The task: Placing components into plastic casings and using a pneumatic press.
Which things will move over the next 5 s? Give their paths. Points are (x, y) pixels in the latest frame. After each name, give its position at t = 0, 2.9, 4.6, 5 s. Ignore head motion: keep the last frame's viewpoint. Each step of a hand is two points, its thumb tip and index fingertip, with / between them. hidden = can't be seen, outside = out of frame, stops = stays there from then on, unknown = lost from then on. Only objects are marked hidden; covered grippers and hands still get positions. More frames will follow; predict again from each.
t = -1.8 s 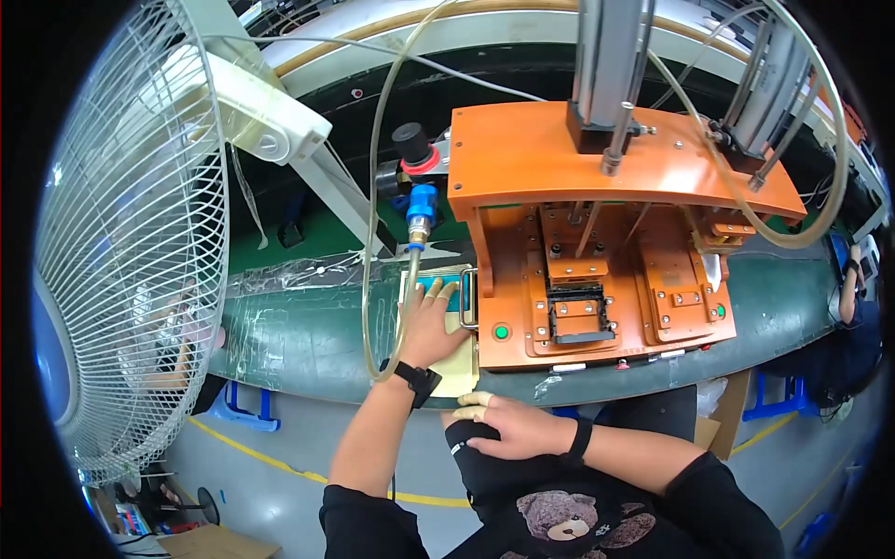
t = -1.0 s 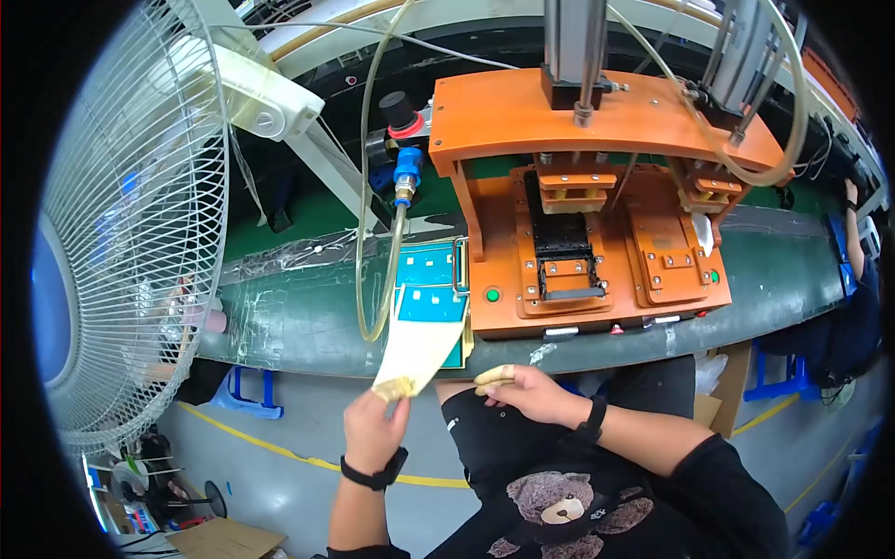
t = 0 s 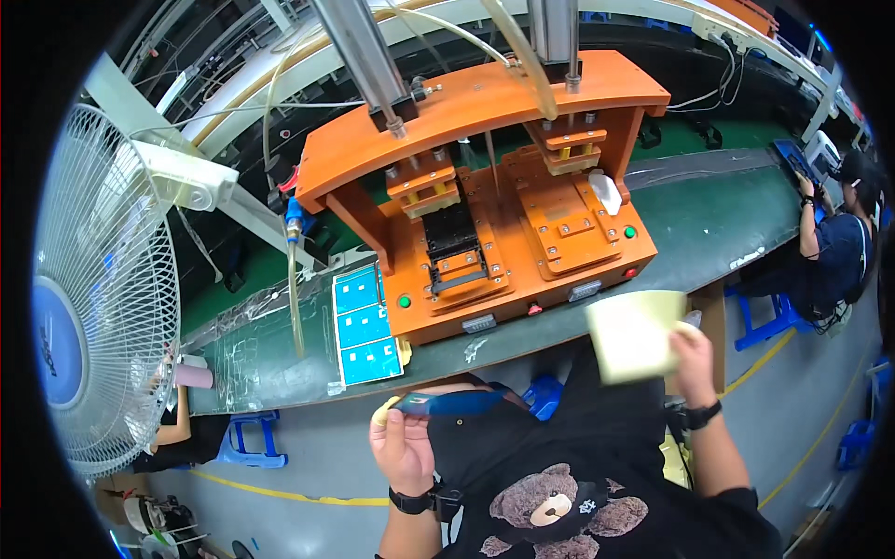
blue adhesive film: (447, 402) (436, 268) hidden hidden
left hand: (395, 413)/(398, 400) (409, 240)/(403, 229) (442, 298)/(450, 248) (458, 311)/(433, 243)
right hand: (671, 336)/(665, 329) (596, 141)/(606, 133) (571, 363)/(553, 351) (560, 371)/(544, 360)

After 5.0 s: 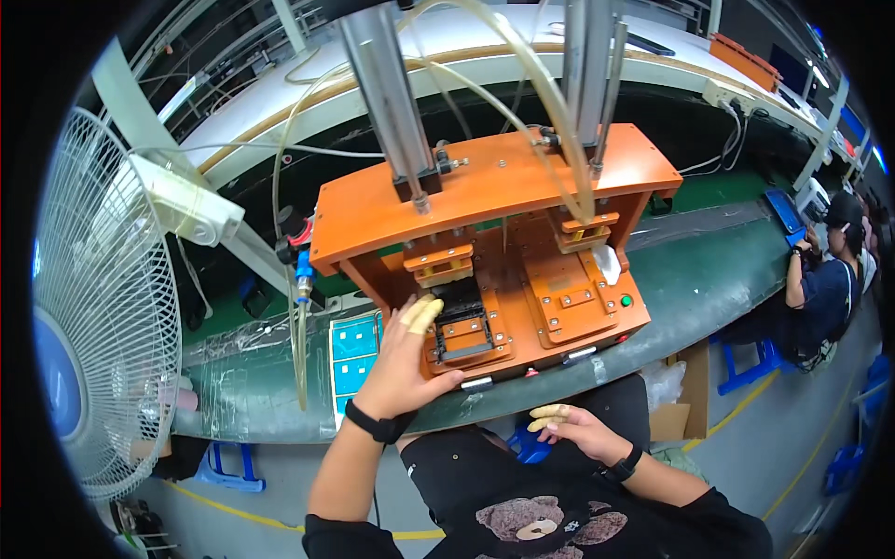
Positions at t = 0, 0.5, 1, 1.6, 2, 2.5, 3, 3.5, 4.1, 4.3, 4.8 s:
blue adhesive film: (345, 407) (345, 407) (345, 407) (321, 391) (373, 477) (450, 350) (407, 303) (432, 310) (447, 292) stops
black plastic casing: (460, 319) (460, 319) (460, 319) (460, 319) (456, 313) (624, 362) (665, 211) hidden hidden hidden hidden
black plastic casing: hidden hidden hidden hidden hidden hidden (607, 203) (636, 221) (678, 250) (689, 298) (497, 345)
left hand: (458, 374)/(437, 307) (400, 399)/(380, 364) (405, 423)/(385, 406) (299, 391)/(298, 391) (354, 476)/(353, 471) (417, 313)/(409, 295) (364, 277)/(364, 262) (394, 277)/(382, 249) (441, 315)/(424, 287) (426, 318)/(419, 293) (495, 417)/(501, 375)
right hand: (550, 426)/(535, 415) (518, 435)/(503, 427) (449, 452)/(432, 442) (415, 462)/(394, 434) (476, 359)/(464, 341) (705, 327)/(691, 321) (680, 227)/(672, 225) (597, 218)/(616, 202) (689, 284)/(677, 284) (688, 362)/(668, 330) (535, 412)/(495, 395)

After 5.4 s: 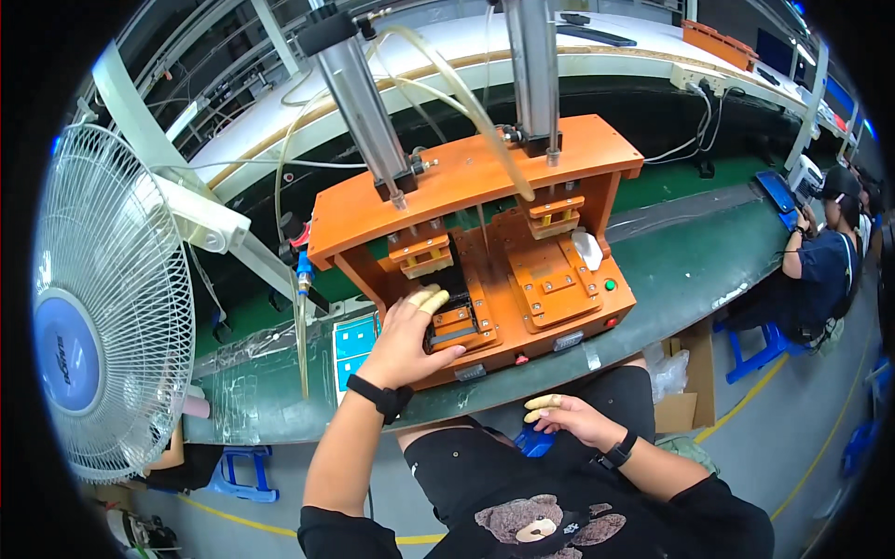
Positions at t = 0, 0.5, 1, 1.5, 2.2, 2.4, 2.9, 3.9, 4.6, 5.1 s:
blue adhesive film: (351, 370) (351, 370) (363, 372) (287, 375) (429, 430) (444, 359) (436, 298) (439, 304) (450, 281) (450, 281)
black plastic casing: (447, 307) (450, 317) (450, 317) (450, 317) (446, 292) (519, 330) (679, 234) hidden hidden hidden
left hand: (451, 348)/(441, 299) (392, 379)/(382, 358) (396, 382)/(382, 366) (261, 373)/(266, 379) (392, 407)/(396, 404) (409, 334)/(409, 332) (400, 268)/(398, 255) (401, 269)/(394, 250) (424, 335)/(415, 306) (434, 341)/(414, 318)
right hand: (541, 415)/(528, 408) (513, 429)/(500, 418) (424, 446)/(401, 424) (423, 444)/(393, 415) (477, 316)/(471, 304) (582, 301)/(580, 291) (705, 271)/(696, 267) (614, 223)/(611, 234) stops

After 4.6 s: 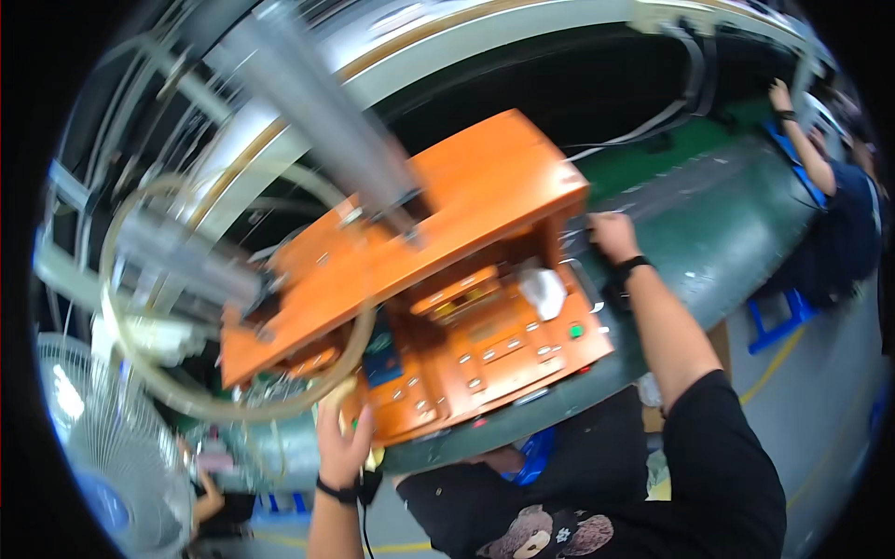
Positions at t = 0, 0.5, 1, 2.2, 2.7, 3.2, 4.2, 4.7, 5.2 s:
black plastic casing: hidden (638, 145) (624, 144) (590, 404) (417, 455) (365, 398) stops
left hand: (363, 416)/(347, 389) (369, 426)/(349, 402) (364, 434)/(350, 416) (388, 465)/(370, 444) (462, 497)/(434, 468) (384, 414)/(368, 380) (374, 451)/(353, 431) (358, 446)/(342, 428) (376, 474)/(360, 455)
right hand: (581, 219)/(581, 233) (571, 222)/(571, 232) (619, 172)/(635, 150) (616, 474)/(582, 467) (484, 481)/(439, 463) (540, 429)/(526, 415) (575, 384)/(566, 382) (579, 383)/(571, 382) (581, 378)/(573, 376)

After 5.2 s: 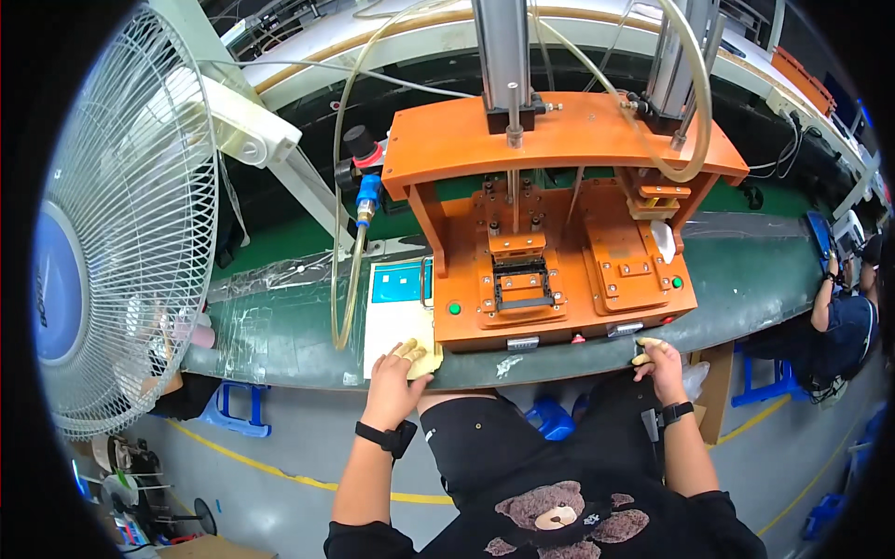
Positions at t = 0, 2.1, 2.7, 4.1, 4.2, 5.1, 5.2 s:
yellow backing sheet: (397, 326) (639, 513) hidden hidden hidden hidden hidden
blue adhesive film: (399, 282) hidden hidden (486, 250) (490, 249) (519, 242) (519, 242)
left hand: (428, 378)/(421, 350) (552, 438)/(551, 432) (547, 429)/(549, 423) (449, 216)/(442, 202) (449, 217)/(441, 203) (487, 257)/(478, 240) (483, 261)/(477, 240)
right hand: (648, 345)/(640, 343) (665, 536)/(661, 535) (621, 359)/(628, 331) (683, 218)/(675, 222) (680, 215)/(674, 220) (679, 227)/(673, 226) (679, 228)/(673, 227)

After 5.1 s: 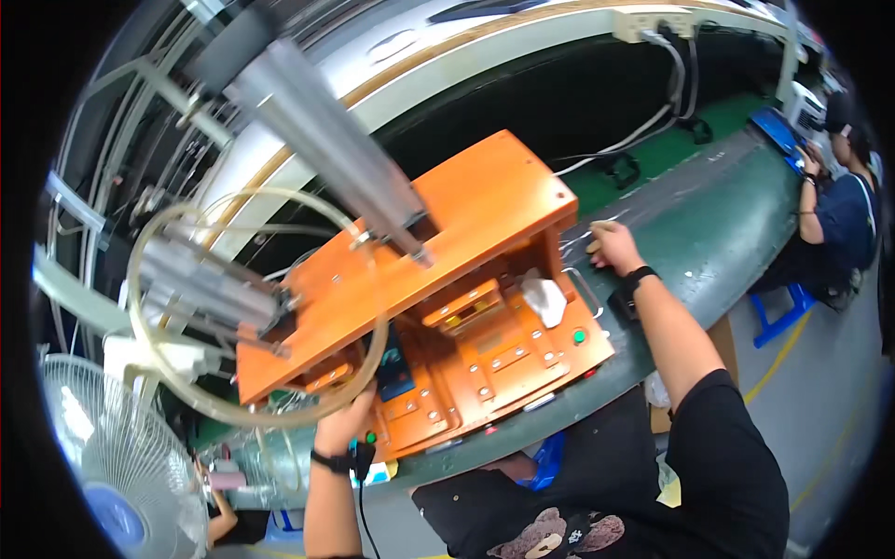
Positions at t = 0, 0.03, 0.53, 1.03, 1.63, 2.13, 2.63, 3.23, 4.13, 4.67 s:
blue adhesive film: (357, 480) (357, 480) (357, 480) (357, 480) (357, 480) (357, 480) (357, 480) (357, 480) (369, 465) (357, 529)
black plastic casing: (621, 170) (621, 170) (602, 174) (581, 191) (540, 443) (382, 435) (385, 410) stops
left hand: (374, 389)/(365, 373) (370, 396)/(361, 377) (368, 451)/(345, 417) (373, 449)/(350, 417) (510, 544)/(479, 499) (410, 444)/(382, 412) (412, 438)/(388, 394) (369, 465)/(345, 447) (363, 461)/(359, 460) (340, 535)/(339, 535)
right hand: (588, 229)/(585, 228) (589, 230)/(585, 229) (596, 199)/(609, 177) (589, 184)/(593, 194) (580, 519)/(534, 464) (494, 466)/(469, 461) (550, 454)/(529, 451) (499, 488)/(483, 473) (403, 505)/(385, 485) (414, 447)/(396, 431)

